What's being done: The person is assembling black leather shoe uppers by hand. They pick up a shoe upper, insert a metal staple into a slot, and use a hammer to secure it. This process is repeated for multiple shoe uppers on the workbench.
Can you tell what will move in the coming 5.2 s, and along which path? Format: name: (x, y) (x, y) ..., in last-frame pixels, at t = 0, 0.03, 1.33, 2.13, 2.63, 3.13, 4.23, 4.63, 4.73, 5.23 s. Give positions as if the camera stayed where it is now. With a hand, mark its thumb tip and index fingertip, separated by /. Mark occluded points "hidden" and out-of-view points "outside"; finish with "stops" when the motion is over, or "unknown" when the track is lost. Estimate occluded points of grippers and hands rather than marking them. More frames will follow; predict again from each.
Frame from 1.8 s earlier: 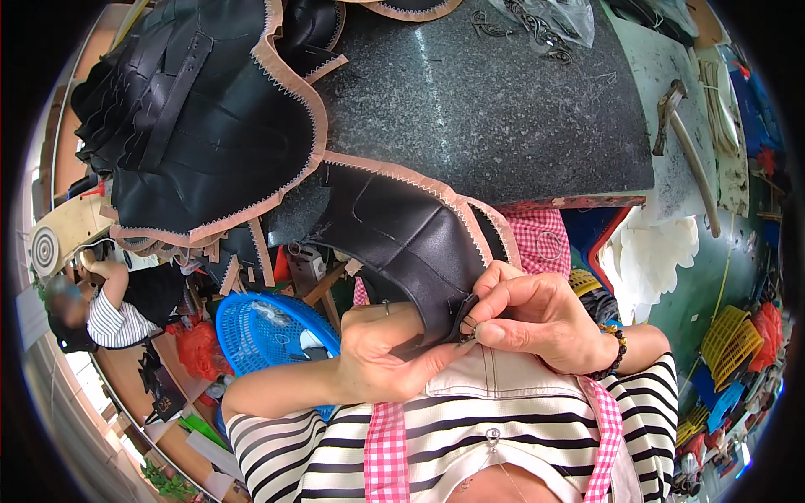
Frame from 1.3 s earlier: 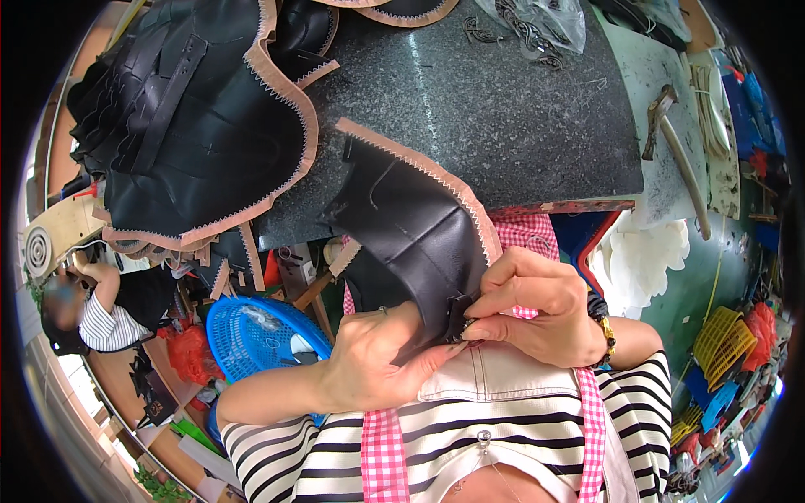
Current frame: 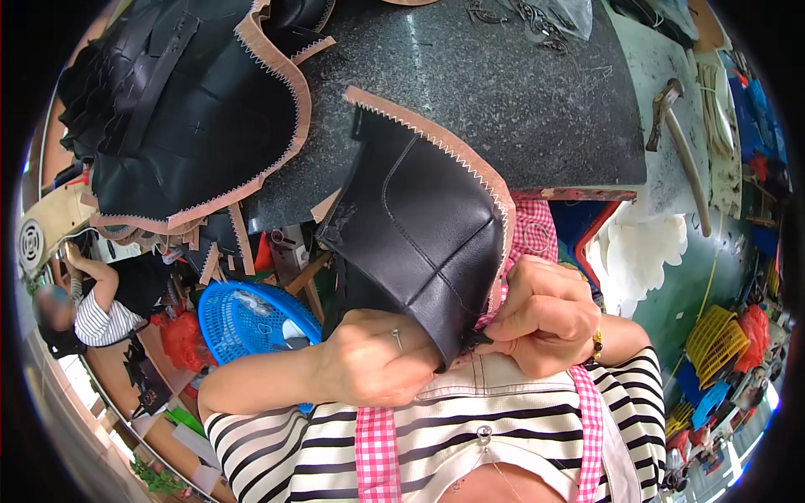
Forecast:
black leather shoe upper: (428, 233) (430, 234) (426, 268) (413, 252) (409, 246) (440, 229) (428, 266) (426, 272) (433, 266) (442, 172)
small metal staple buckle: (481, 337) (480, 338) hidden (467, 335) (467, 322) (471, 329) (484, 347) (483, 350) (484, 352) (483, 295)
left hand: (438, 359)/(439, 346) (438, 359)/(437, 348) (451, 378)/(455, 362) (426, 338)/(450, 316) (438, 335)/(454, 310) (444, 340)/(443, 323) (445, 364)/(460, 345) (444, 359)/(470, 340) (449, 358)/(472, 334) (459, 304)/(475, 276)
right hand: (489, 334)/(498, 333) (490, 333)/(499, 334) (485, 354)/(502, 346) (484, 345)/(499, 333) (482, 339)/(500, 321) (477, 334)/(497, 324) (477, 356)/(509, 346) (483, 344)/(508, 347) (486, 341)/(510, 345) (520, 273)/(498, 249)

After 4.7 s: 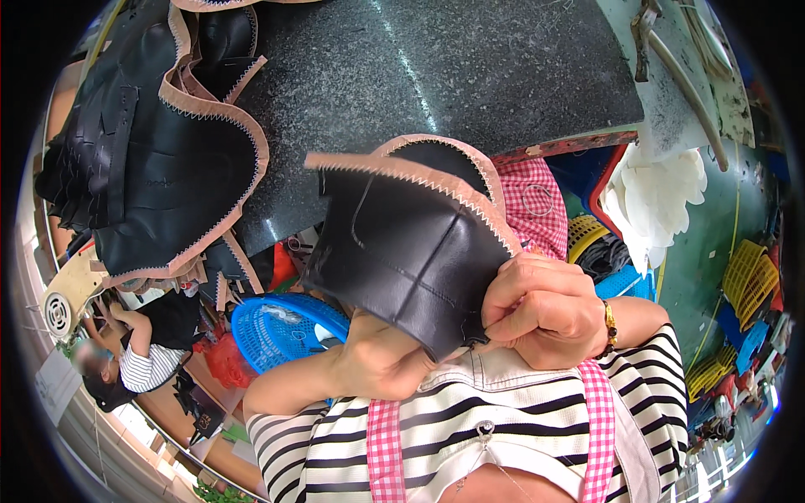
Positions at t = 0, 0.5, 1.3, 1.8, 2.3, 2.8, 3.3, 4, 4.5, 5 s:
black leather shoe upper: (413, 258) (392, 161) (426, 225) (428, 237) (436, 234) (431, 250) (458, 228) (457, 221) (435, 223) (424, 216)
small metal staple buckle: (478, 342) (465, 282) (451, 248) (452, 267) (461, 264) (471, 259) (480, 255) (468, 260) hidden hidden
left hand: (449, 349)/(467, 322) (444, 294)/(451, 264) (418, 270)/(416, 241) (423, 293)/(432, 251) (439, 296)/(442, 262) (423, 259)/(409, 186) (426, 241)/(411, 262) (430, 247)/(433, 261) (436, 254)/(435, 265) (439, 310)/(436, 285)
right hand: (481, 329)/(504, 332) (497, 254)/(458, 236) (473, 238)/(444, 183) (485, 273)/(478, 248) (488, 270)/(471, 234) (486, 264)/(487, 235) (508, 280)/(490, 268) (497, 279)/(489, 269) (489, 269)/(489, 244) (488, 284)/(495, 255)

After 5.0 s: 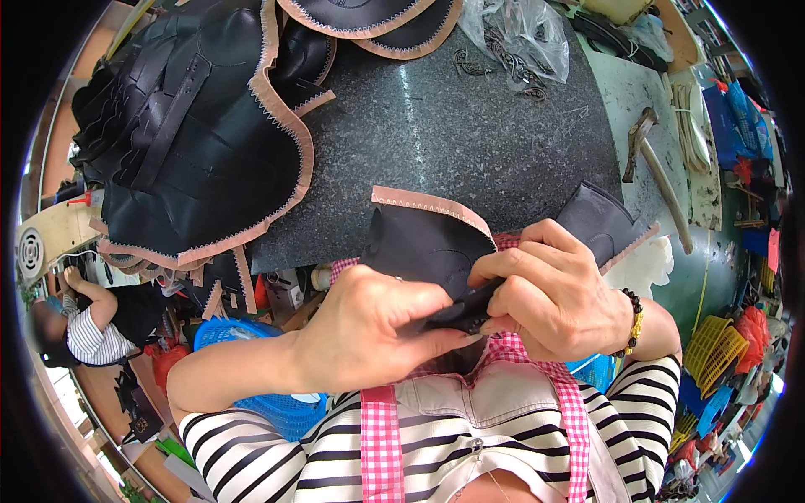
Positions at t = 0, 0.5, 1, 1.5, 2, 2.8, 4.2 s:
black leather shoe upper: (453, 270) (438, 281) (416, 269) (459, 241) (452, 248) (473, 253) (452, 171)
left hand: (452, 348)/(453, 327) (460, 344)/(465, 326) (447, 335)/(463, 311) (442, 208)/(457, 226) (446, 190)/(450, 211) (471, 252)/(451, 209) (410, 222)/(425, 192)
right hand: (494, 331)/(508, 306) (517, 370)/(517, 380) (519, 331)/(517, 315) (496, 246)/(496, 204) (504, 231)/(492, 196) (510, 220)/(502, 181) (658, 154)/(663, 139)

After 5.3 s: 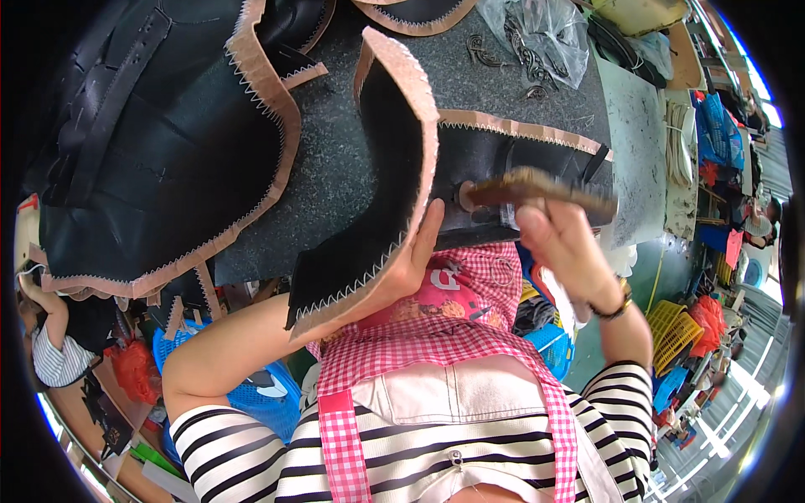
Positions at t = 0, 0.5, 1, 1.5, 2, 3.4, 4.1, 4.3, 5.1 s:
black leather shoe upper: (440, 176) (459, 170) (459, 157) (460, 152) (445, 153) (405, 164) outside hidden outside
wooden-handled hammer: (538, 195) (512, 243) (494, 260) (507, 236) (511, 229) (635, 132) (657, 183) stops
small metal staple buckle: hidden hidden hidden hidden hidden hidden hidden (546, 93) (474, 159)
left hand: (402, 242)/(429, 203) (410, 239)/(432, 198) (414, 239)/(435, 199) (417, 240)/(434, 205) (408, 247)/(423, 212) (409, 238)/(441, 220) unknown
right hand: (514, 220)/(505, 210) (509, 249)/(510, 231) (502, 255)/(506, 237) (493, 245)/(502, 233) (492, 236)/(510, 221) (618, 132)/(628, 125) (620, 133)/(623, 118) (561, 114)/(559, 95) (520, 166)/(523, 148)

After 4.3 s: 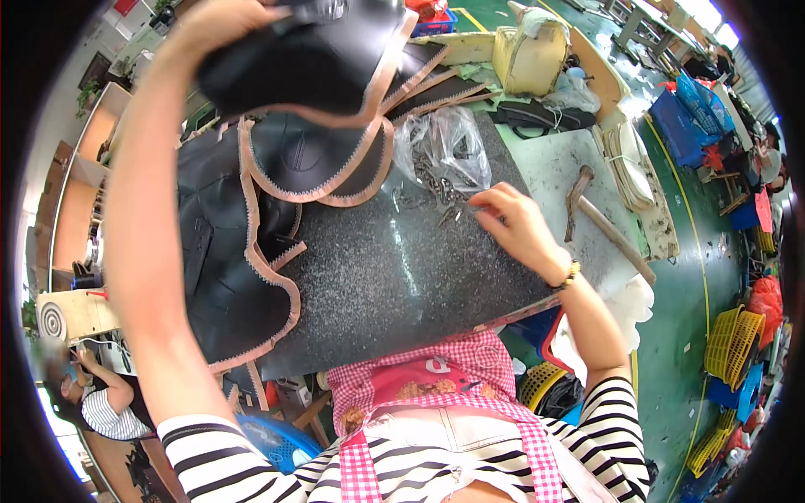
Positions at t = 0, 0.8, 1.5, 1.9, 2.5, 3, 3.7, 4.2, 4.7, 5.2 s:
black leather shoe upper: (314, 63) (346, 137) stops
black leather shoe upper: (237, 270) (237, 270) (237, 270) (237, 270) (237, 270) (237, 270) (237, 270) (217, 268) (321, 303) (269, 359)
small metal staple buckle: (460, 206) (420, 280) (428, 333) (419, 318) (417, 323) (422, 314) (445, 245) (431, 212) (423, 234) hidden
left hand: (277, 35)/(313, 3) (414, 284)/(425, 294) (412, 339)/(423, 341) (396, 328)/(405, 320) (402, 334)/(407, 331) (398, 329)/(401, 326) (325, 286)/(313, 273) (192, 260)/(178, 249) (308, 330)/(300, 306) (245, 436)/(234, 397)
right hand: (478, 217)/(472, 202) (427, 281)/(427, 268) (426, 339)/(417, 326) (427, 338)/(423, 329) (431, 347)/(425, 335) (419, 326)/(422, 304) (432, 251)/(424, 245) (439, 228)/(425, 214) (417, 242)/(413, 228) (328, 239)/(325, 209)

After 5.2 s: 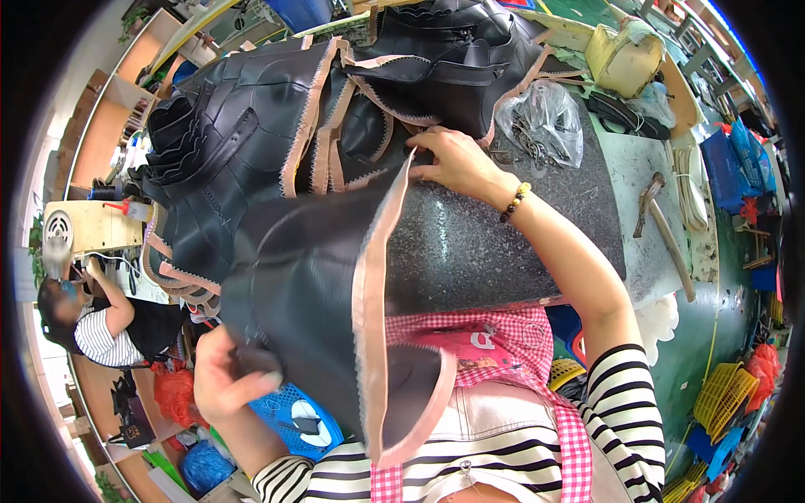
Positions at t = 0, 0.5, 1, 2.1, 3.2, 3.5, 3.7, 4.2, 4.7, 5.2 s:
black leather shoe upper: (321, 289) (393, 282) (444, 259) (467, 268) (464, 269) (464, 270) (467, 272) (468, 275) stops
small metal staple buckle: hidden hidden hidden (468, 330) (466, 347) (467, 351) (467, 347) (460, 351) (471, 348) (477, 355)
left hand: (280, 377)/(275, 326) (368, 330)/(354, 317) (438, 326)/(437, 297) (456, 347)/(445, 328) (459, 361)/(458, 337) (456, 361)/(456, 343) (455, 356)/(435, 301) (448, 362)/(448, 327) (457, 360)/(454, 339) (460, 354)/(461, 341)
right hand: (411, 174)/(413, 143) (455, 152)/(446, 136) (472, 311)/(450, 297) (477, 328)/(475, 313) (482, 346)/(480, 341) (485, 349)/(479, 345) (485, 342)/(483, 341) (477, 345)/(479, 339) (482, 349)/(482, 334) (489, 358)/(490, 348)

